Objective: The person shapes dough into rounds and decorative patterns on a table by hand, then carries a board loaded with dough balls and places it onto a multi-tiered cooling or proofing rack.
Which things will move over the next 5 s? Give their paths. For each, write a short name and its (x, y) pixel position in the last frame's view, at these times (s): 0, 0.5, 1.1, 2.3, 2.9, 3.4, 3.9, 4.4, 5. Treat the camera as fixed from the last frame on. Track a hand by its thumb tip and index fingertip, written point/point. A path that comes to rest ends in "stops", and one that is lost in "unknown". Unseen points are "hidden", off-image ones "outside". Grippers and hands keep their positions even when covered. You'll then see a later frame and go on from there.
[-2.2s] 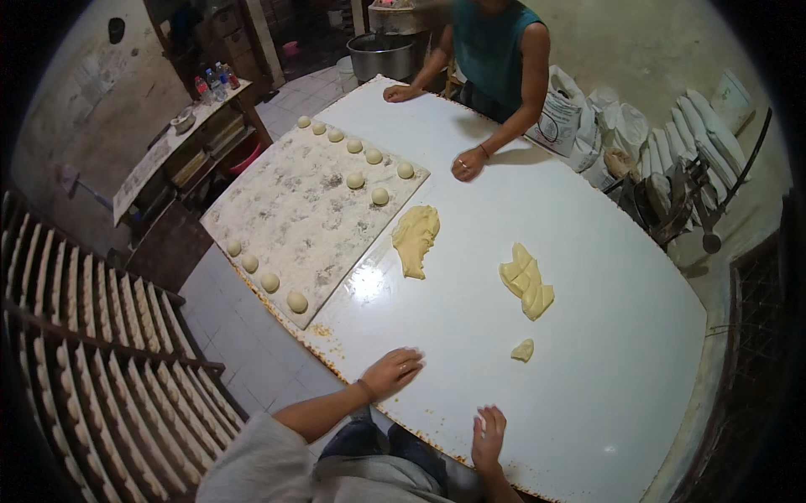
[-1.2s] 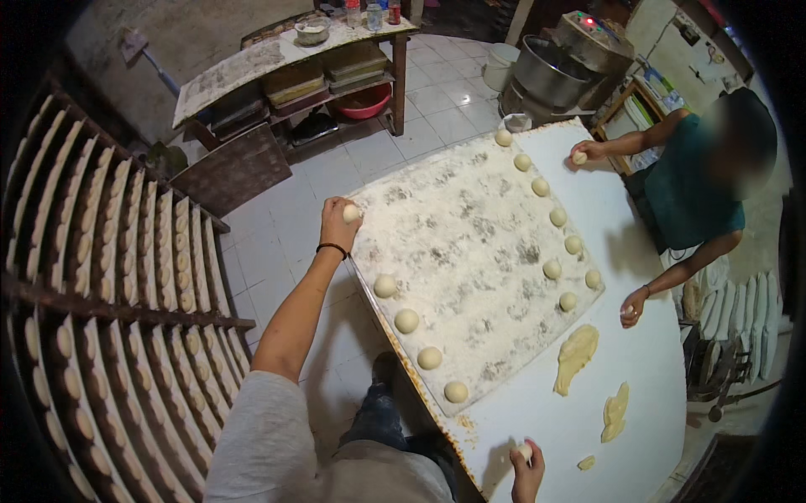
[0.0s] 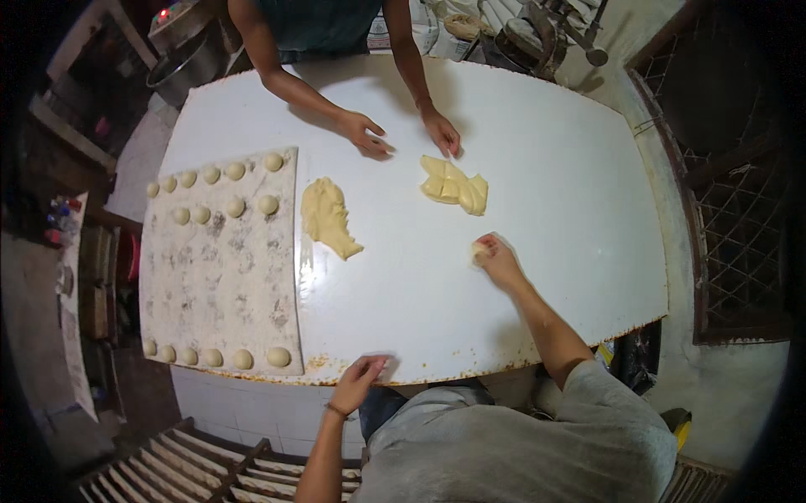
small dough portion: (480, 251) (415, 323) (399, 330) hidden hidden hidden hidden (235, 314) (229, 323)
small dough portion: hidden (467, 199) (514, 330) hidden hidden (505, 317) (494, 311) (279, 321) (266, 320)
left hand: (371, 364)/(376, 361) (419, 319)/(413, 315) (406, 325)/(400, 309) (420, 333)/(421, 321) (417, 308)/(414, 300) (404, 331)/(401, 324) (411, 327)/(406, 317) (244, 319)/(236, 303) (315, 355)/(316, 347)
right hand: (471, 259)/(472, 249) (459, 173)/(468, 171) (510, 319)/(514, 317) (480, 327)/(481, 314) (482, 309)/(485, 294) (492, 316)/(491, 305) (490, 310)/(493, 301) (287, 330)/(285, 303) (467, 240)/(492, 219)

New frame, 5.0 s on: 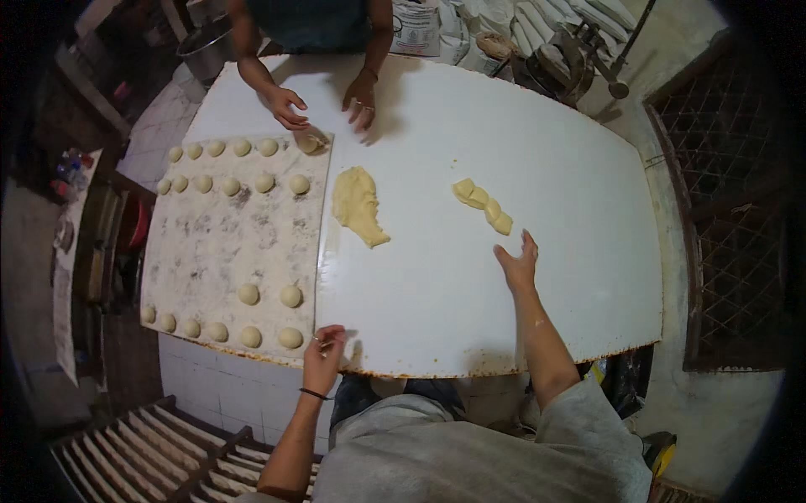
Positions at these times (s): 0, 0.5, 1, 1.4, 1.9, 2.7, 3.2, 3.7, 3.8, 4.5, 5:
round dough ball: hidden (479, 297) hidden hidden hidden hidden hidden (235, 305) (203, 291) (194, 284) (194, 284)
round dough ball: hidden (486, 316) (496, 334) (503, 347) (506, 342) (511, 334) (442, 318) (344, 290) (257, 283) (218, 285) (218, 285)
left hand: (342, 337)/(342, 330) (481, 304)/(470, 301) (442, 326)/(444, 311) (428, 344)/(432, 333) (442, 317)/(442, 306) (440, 328)/(437, 319) (432, 306)/(427, 296) (257, 311)/(243, 296) (218, 292)/(208, 281) (270, 311)/(265, 297) (377, 207)/(385, 223)
right hand: (501, 251)/(526, 236) (474, 319)/(483, 305) (484, 332)/(485, 316) (494, 349)/(498, 334) (504, 317)/(512, 304) (503, 333)/(504, 320) (508, 309)/(509, 298) (333, 308)/(338, 284) (256, 297)/(259, 273) (354, 229)/(390, 213) (383, 222)/(385, 232)

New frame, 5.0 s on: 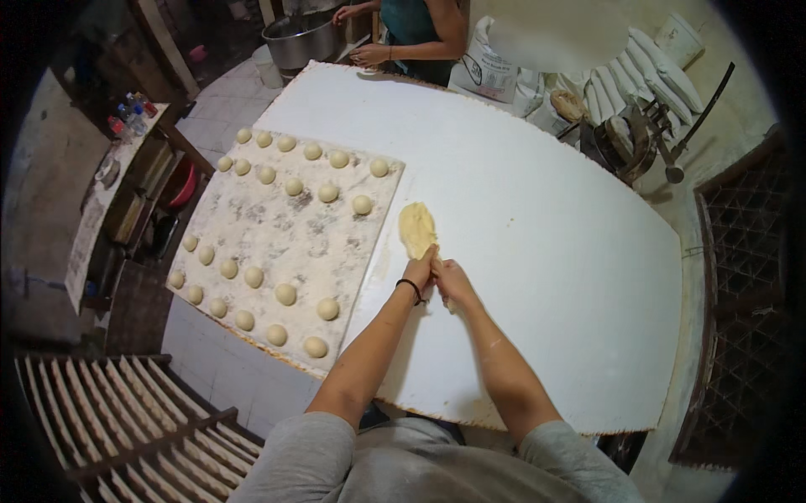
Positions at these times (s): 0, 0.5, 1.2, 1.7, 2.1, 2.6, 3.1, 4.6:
irregular yellow dough lump: (418, 229) (502, 189) (505, 210) stops
small dough portion: hidden (536, 279) (516, 383) (516, 384) (515, 385) (515, 386) hidden hidden
left hand: (433, 245)/(437, 262) (500, 186)/(492, 197) (388, 391)/(389, 387) (301, 427)/(301, 426) (433, 486)/(462, 452) outside (325, 469)/(323, 471) (362, 477)/(360, 478)
right hand: (436, 261)/(434, 271) (509, 282)/(506, 294) (491, 379)/(495, 366) (490, 356)/(500, 343) (480, 376)/(488, 363) (499, 373)/(508, 363) (483, 380)/(490, 366) (489, 366)/(493, 356)

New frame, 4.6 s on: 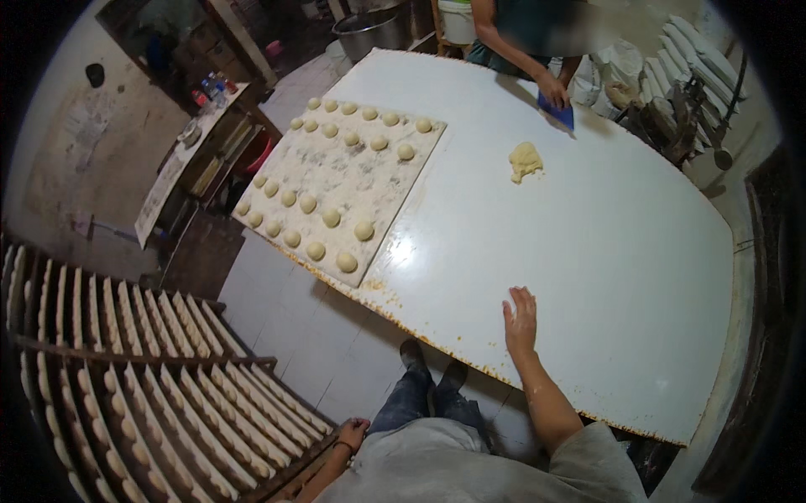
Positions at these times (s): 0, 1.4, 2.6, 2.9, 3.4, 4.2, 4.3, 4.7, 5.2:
irregular yellow dough lump: (525, 160) (525, 160) (522, 159) (505, 180) (516, 178) (521, 189) stops
small dough portion: hidden hidden hidden hidden (518, 317) (518, 283) (518, 279) (517, 263) (518, 241)
left hand: (360, 424)/(358, 426) (290, 330)/(291, 331) (465, 251)/(467, 262) (516, 195)/(508, 211) (522, 211)/(505, 197) (326, 383)/(327, 384) (330, 387)/(331, 388) (323, 385)/(325, 383) (336, 389)/(338, 389)
right hand: (501, 310)/(505, 300) (383, 193)/(396, 177) (509, 174)/(508, 183) (508, 220)/(512, 223) (513, 311)/(517, 307) (505, 320)/(513, 309) (507, 315)/(518, 303) (502, 253)/(513, 257) (508, 246)/(511, 232)

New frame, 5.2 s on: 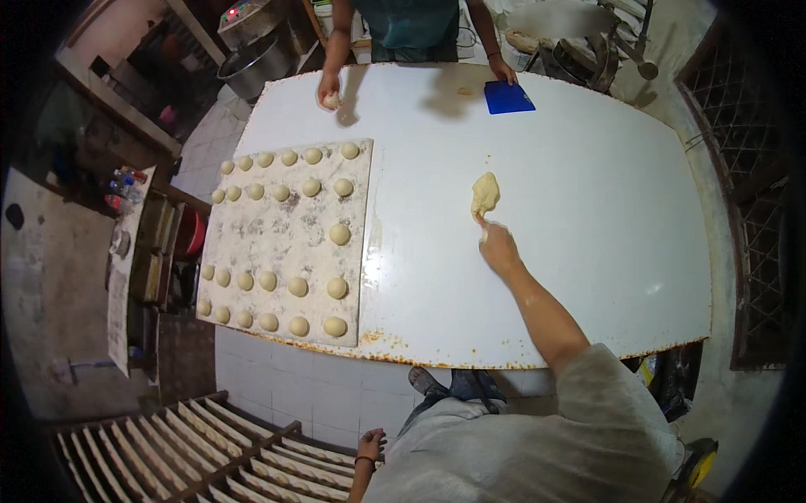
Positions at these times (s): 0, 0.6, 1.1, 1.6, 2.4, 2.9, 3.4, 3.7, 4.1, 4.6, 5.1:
small dough portion: (484, 233) (507, 326) (509, 321) (512, 317) (513, 307) (514, 300) (522, 303) (527, 306) (534, 308) (269, 233) (264, 238)
left hand: (376, 433)/(377, 431) (362, 438)/(363, 436) (362, 441)/(364, 440) (369, 444)/(370, 444) (403, 440)/(401, 436) (403, 439)/(403, 436) (402, 439)/(401, 436) (386, 431)/(386, 428) (342, 401)/(345, 400) (306, 422)/(309, 421) (334, 410)/(339, 411)
right hand: (477, 241)/(473, 226) (498, 326)/(502, 308) (485, 309)/(490, 295) (499, 312)/(503, 298) (498, 302)/(499, 287) (501, 303)/(502, 289) (495, 303)/(496, 290) (496, 312)/(497, 302) (498, 305)/(502, 295) (262, 247)/(259, 229) (450, 216)/(479, 207)

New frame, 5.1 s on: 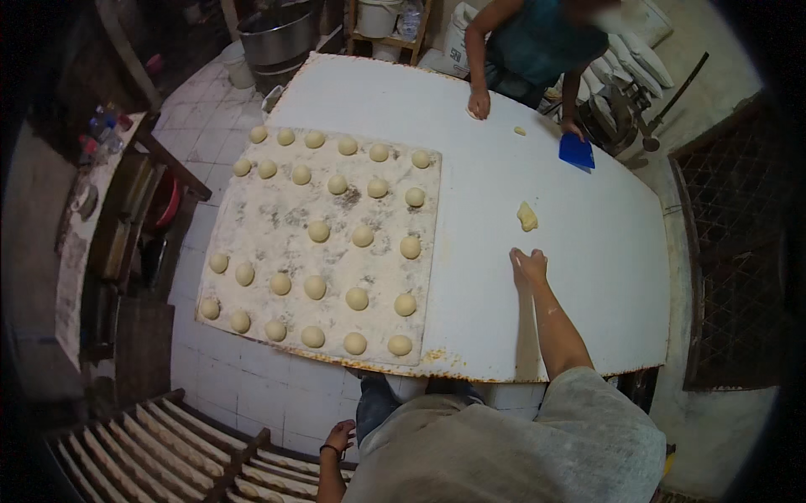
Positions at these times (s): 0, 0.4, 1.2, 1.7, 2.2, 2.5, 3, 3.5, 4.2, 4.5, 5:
irregular yellow dough lump: (528, 216) (521, 232) (558, 291) (537, 224) stops
small dough portion: hidden hidden hidden (565, 332) (559, 342) (556, 347) (550, 357) (547, 352) (542, 345) (538, 346) (550, 337)
left hand: (349, 423)/(350, 423) (481, 366)/(471, 359) (555, 298)/(545, 292) (521, 238)/(521, 229) (503, 364)/(499, 361) (445, 419)/(443, 416) (385, 458)/(384, 457) (398, 449)/(396, 448) (394, 453)/(392, 452) (393, 454)/(392, 452) (411, 441)/(407, 438)
right hand: (507, 249)/(529, 246) (515, 239)/(516, 234) (545, 308)/(542, 304) (561, 329)/(564, 319) (548, 323)/(555, 310) (555, 328)/(558, 316) (542, 351)/(544, 341) (541, 334)/(544, 324) (536, 346)/(539, 337) (531, 347)/(535, 336) (542, 342)/(546, 336)

